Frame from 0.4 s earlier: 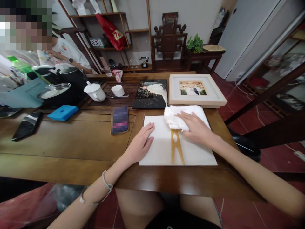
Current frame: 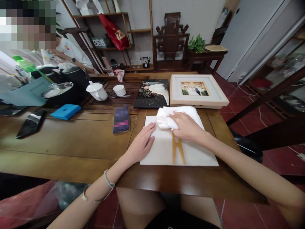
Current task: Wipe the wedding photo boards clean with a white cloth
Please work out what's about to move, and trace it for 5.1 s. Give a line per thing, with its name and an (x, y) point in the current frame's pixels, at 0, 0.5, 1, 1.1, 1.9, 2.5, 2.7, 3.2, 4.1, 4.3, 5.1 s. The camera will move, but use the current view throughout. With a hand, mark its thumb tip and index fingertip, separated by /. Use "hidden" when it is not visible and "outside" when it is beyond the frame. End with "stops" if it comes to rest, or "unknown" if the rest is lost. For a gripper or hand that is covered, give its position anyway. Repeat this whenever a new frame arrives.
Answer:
white cloth: (178, 118) (179, 118) (172, 154) (174, 145) (175, 147) (175, 125) (179, 159) (181, 119) (190, 122) (201, 163) (190, 159)
right hand: (173, 128)/(167, 118) (174, 128)/(169, 121) (163, 173)/(160, 150) (163, 164)/(160, 145) (171, 167)/(162, 145) (177, 139)/(164, 124) (185, 178)/(163, 155) (176, 125)/(169, 114) (187, 137)/(178, 120) (206, 181)/(181, 156) (201, 173)/(178, 147)

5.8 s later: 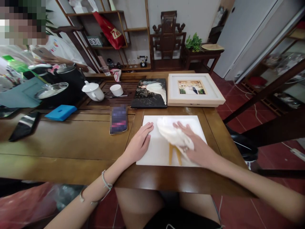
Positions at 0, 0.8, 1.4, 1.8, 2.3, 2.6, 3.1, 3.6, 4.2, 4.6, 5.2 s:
white cloth: (176, 134) (187, 156) (190, 144) (187, 128) (204, 175) (189, 134) (197, 165) (184, 122) (175, 122) (157, 117) (167, 165)
right hand: (180, 145)/(173, 126) (185, 171)/(171, 145) (190, 163)/(180, 138) (192, 141)/(180, 123) (210, 196)/(187, 161) (196, 150)/(181, 131) (200, 186)/(181, 153) (177, 129)/(173, 115) (170, 129)/(168, 120) (153, 123)/(155, 122) (157, 189)/(154, 158)

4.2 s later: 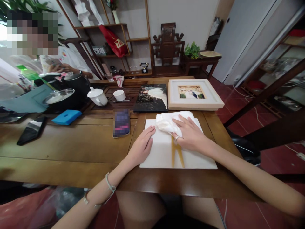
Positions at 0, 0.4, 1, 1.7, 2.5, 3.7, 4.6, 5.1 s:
white cloth: (176, 125) (159, 120) (169, 168) (173, 145) (176, 147) (198, 143) (209, 179) (190, 124)
right hand: (171, 132)/(169, 123) (155, 126)/(157, 125) (160, 192)/(156, 160) (171, 159)/(160, 140) (181, 164)/(165, 141) (202, 162)/(184, 140) (218, 201)/(191, 169) (186, 134)/(177, 120)

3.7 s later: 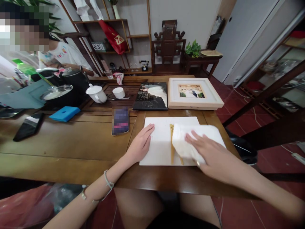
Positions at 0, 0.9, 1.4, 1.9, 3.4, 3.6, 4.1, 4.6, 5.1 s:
white cloth: (196, 142) (207, 177) (189, 123) (181, 144) (174, 139) (182, 122) (169, 170) (166, 173) (161, 121)
right hand: (200, 160)/(183, 139) (215, 199)/(189, 167) (185, 133)/(177, 119) (182, 155)/(173, 138) (182, 157)/(165, 141) (179, 132)/(171, 119) (164, 197)/(155, 164) (154, 197)/(151, 164) (154, 124)/(152, 121)

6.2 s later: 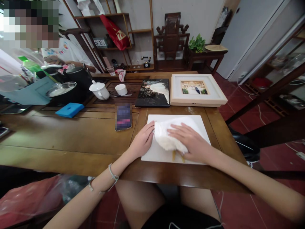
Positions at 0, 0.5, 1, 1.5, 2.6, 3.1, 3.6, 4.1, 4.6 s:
white cloth: (175, 134) (177, 124) (174, 167) (174, 129) (183, 126) (175, 131) (174, 165) (172, 137) (182, 124)
right hand: (180, 151)/(166, 136) (176, 141)/(167, 127) (172, 190)/(159, 164) (169, 147)/(164, 133) (177, 141)/(171, 134) (178, 143)/(170, 137) (166, 185)/(156, 155) (162, 151)/(160, 133) (183, 134)/(172, 121)

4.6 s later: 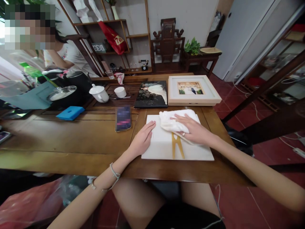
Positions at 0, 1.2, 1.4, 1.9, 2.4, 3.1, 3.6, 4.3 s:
white cloth: (179, 122) (191, 137) (189, 119) (177, 139) (167, 154) (160, 117) (190, 119) (191, 118)
right hand: (180, 132)/(170, 120) (195, 152)/(180, 134) (186, 131)/(178, 117) (172, 157)/(164, 136) (160, 170)/(155, 148) (156, 127)/(151, 116) (186, 133)/(179, 120) (187, 131)/(179, 118)

